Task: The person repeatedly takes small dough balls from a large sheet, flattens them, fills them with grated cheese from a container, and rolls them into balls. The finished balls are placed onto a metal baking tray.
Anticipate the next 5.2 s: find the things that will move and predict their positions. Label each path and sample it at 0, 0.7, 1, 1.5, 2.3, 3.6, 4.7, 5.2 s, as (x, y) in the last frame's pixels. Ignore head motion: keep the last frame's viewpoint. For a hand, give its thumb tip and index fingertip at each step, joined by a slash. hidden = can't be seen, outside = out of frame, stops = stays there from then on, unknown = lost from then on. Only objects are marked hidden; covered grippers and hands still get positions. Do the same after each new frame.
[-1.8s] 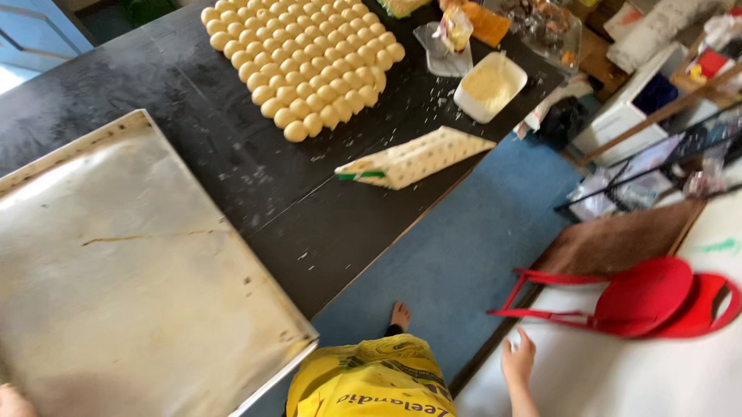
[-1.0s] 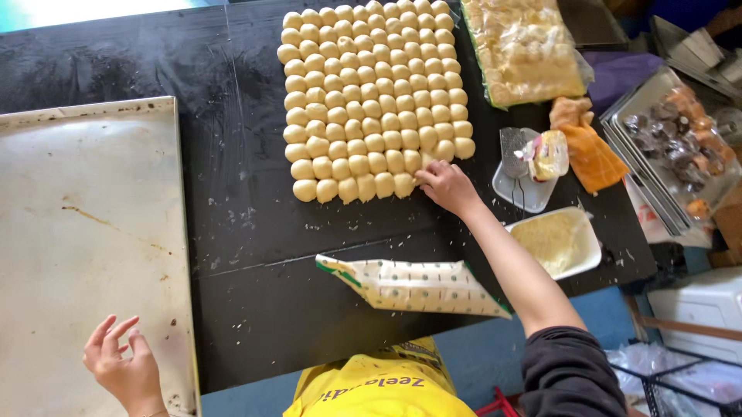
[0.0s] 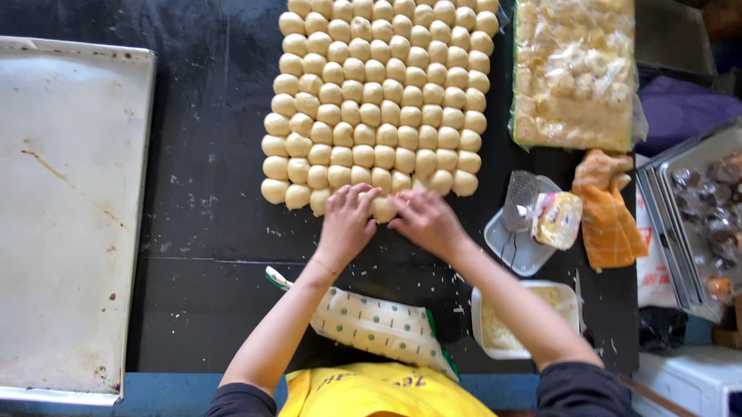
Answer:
small dough ball: (384, 210) (406, 216) (477, 305) (235, 347) (194, 331) (227, 317) (177, 355) (165, 353)
left hand: (372, 223)/(379, 191) (353, 213)/(368, 199) (388, 255)/(400, 230) (251, 325)/(240, 297) (159, 310)/(159, 295) (158, 308)/(168, 291) (203, 339)/(198, 317) (191, 310)/(228, 321)
right hand: (389, 223)/(389, 199) (418, 231)/(422, 220) (477, 316)/(513, 278) (267, 386)/(251, 316) (195, 275)/(197, 251) (210, 289)/(201, 290) (228, 336)/(218, 329) (212, 337)/(200, 332)

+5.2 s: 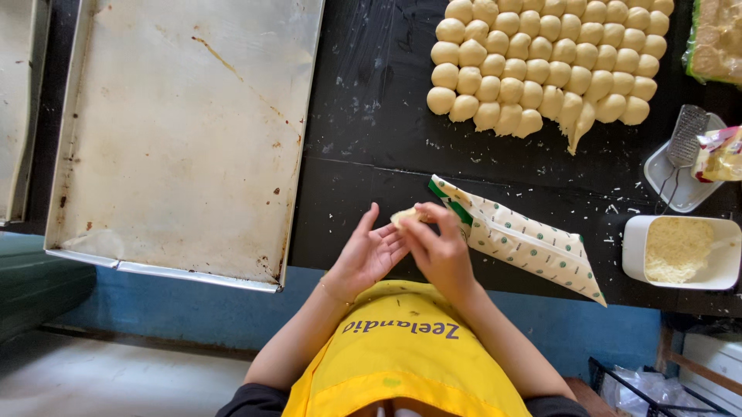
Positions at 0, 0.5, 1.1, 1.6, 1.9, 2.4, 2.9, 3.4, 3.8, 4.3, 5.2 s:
white and green dotted piping bag: (519, 240) (519, 240) (522, 242) (524, 241) (524, 241) (522, 239) (531, 236) (540, 241) stops
small dough ball: (406, 219) (407, 213) (397, 192) (419, 185) (424, 196) (424, 193) (391, 165) (493, 192) (622, 215) (653, 216) (681, 236)
clear plastic spoon: (723, 244) (723, 244) (723, 244) (723, 244) (723, 244) (723, 244) (723, 244) (723, 244) (709, 257) (730, 244) outside
left hand: (376, 202)/(404, 219) (397, 215)/(402, 194) (377, 183)/(394, 171) (419, 201)/(386, 147) (410, 193)/(393, 165) (419, 204)/(424, 170) (386, 173)/(391, 159) (466, 184)/(484, 176) (607, 225)/(617, 192) (639, 227)/(642, 196) (670, 244)/(669, 214)
right hand: (407, 226)/(402, 218) (422, 209)/(424, 193) (451, 213)/(451, 202) (447, 217)/(443, 210) (447, 216)/(443, 208) (446, 213)/(440, 207) (465, 190)/(465, 177) (663, 260)/(677, 248) (674, 265)/(674, 266) (730, 260)/(729, 250) outside

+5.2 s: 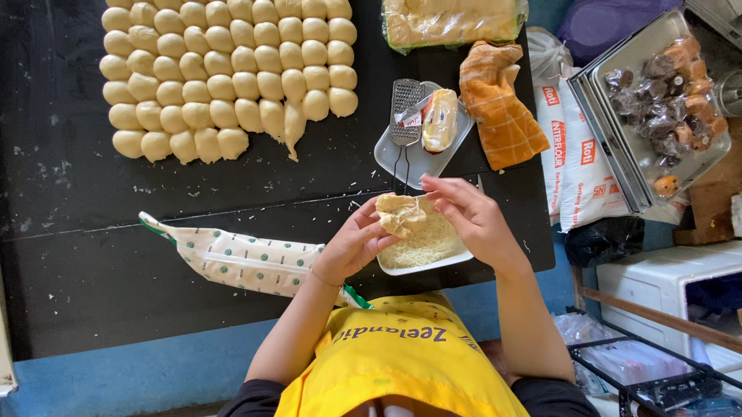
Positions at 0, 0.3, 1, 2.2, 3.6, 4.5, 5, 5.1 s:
small dough ball: (400, 214) (404, 209) (387, 226) (99, 323) (34, 325) (9, 339) stops
clear plastic spoon: (415, 199) hidden hidden (431, 223) stops
left hand: (384, 227)/(391, 193) (400, 218)/(396, 192) (399, 238)/(380, 211) (128, 341)/(110, 318) (75, 321)/(53, 269) (37, 325)/(59, 290) (13, 342)/(30, 291) (20, 338)/(40, 288)
right hand: (441, 203)/(421, 179) (411, 230)/(416, 196) (390, 235)/(394, 220) (91, 335)/(79, 310) outside outside outside outside

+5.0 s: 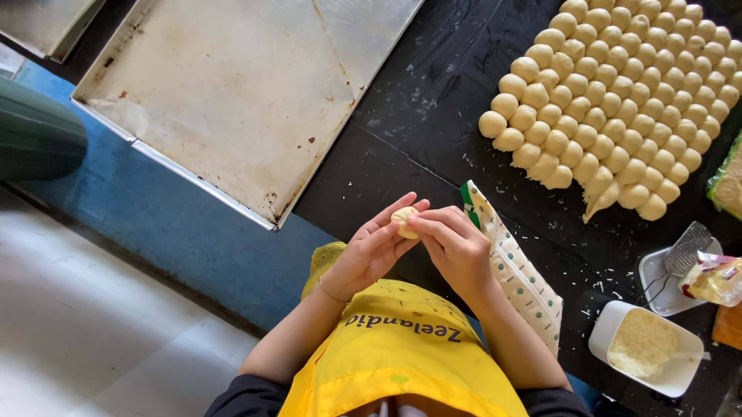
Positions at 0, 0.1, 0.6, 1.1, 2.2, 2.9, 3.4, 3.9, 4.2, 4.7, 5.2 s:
small dough ball: (406, 221) (409, 222) (411, 244) (409, 230) (302, 213) (175, 150) (222, 148) outside outside outside outside
left hand: (396, 224)/(411, 193) (397, 224)/(414, 194) (406, 234)/(434, 216) (396, 232)/(403, 211) (302, 211)/(328, 187) (185, 146)/(222, 146) (195, 128)/(201, 131) (141, 110)/(134, 90) (135, 117)/(130, 105) (150, 143)/(153, 113) (233, 144)/(233, 120)
right hand: (414, 222)/(407, 220) (416, 220)/(408, 219) (422, 245)/(414, 251) (421, 230)/(410, 230) (307, 220)/(294, 214) (171, 146)/(156, 149) (234, 155)/(244, 145) outside outside outside (550, 204)/(587, 191)

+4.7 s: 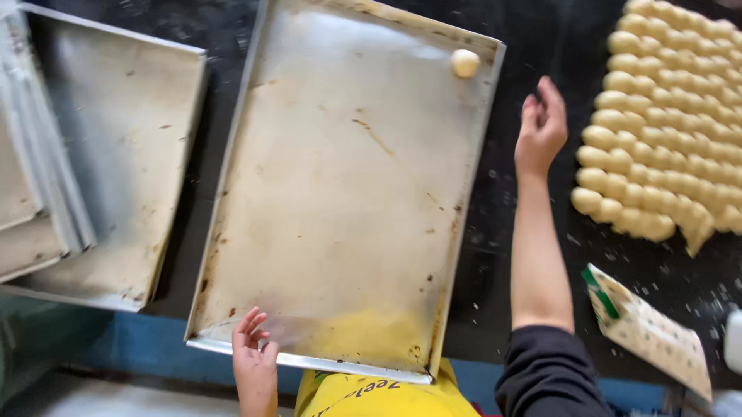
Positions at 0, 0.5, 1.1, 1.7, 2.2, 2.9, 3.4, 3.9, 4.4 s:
small dough ball: (657, 228) (657, 228) (650, 221) outside (609, 345) (556, 323) (557, 319) (542, 311) (558, 316)
left hand: (271, 344)/(257, 311) (364, 322)/(350, 295) (500, 363)/(483, 342) (523, 351)/(510, 333) (600, 340)/(574, 305) (542, 318)/(544, 312) (509, 297)/(510, 277) (531, 320)/(531, 294) (504, 307)/(508, 292)
right hand: (533, 99)/(541, 83) (650, 247)/(683, 227) (629, 226)/(633, 204) outside (583, 362)/(601, 316) (550, 320)/(554, 312) (532, 278)/(528, 264) (531, 303)/(534, 293) (512, 289)/(510, 294)

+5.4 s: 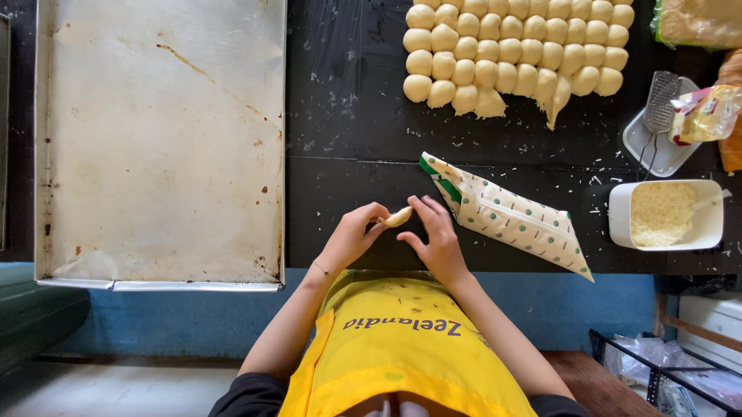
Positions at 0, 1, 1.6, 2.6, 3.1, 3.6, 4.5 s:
white and green dotted piping bag: (508, 217) (508, 217) (508, 217) (514, 213) (513, 217) (515, 215) (540, 226)
small dough ball: (398, 217) (379, 199) (394, 219) (406, 174) (412, 176) (402, 166) (573, 193)
left hand: (384, 225)/(389, 218) (374, 197)/(374, 178) (364, 215)/(389, 186) (401, 182)/(399, 163) (407, 185)/(409, 164) (389, 172)/(395, 154) (554, 204)/(561, 172)
right hand: (398, 231)/(410, 199) (390, 256)/(368, 237) (410, 224)/(422, 195) (445, 187)/(433, 177) (440, 189)/(427, 182) (442, 188)/(432, 181) (648, 223)/(655, 208)

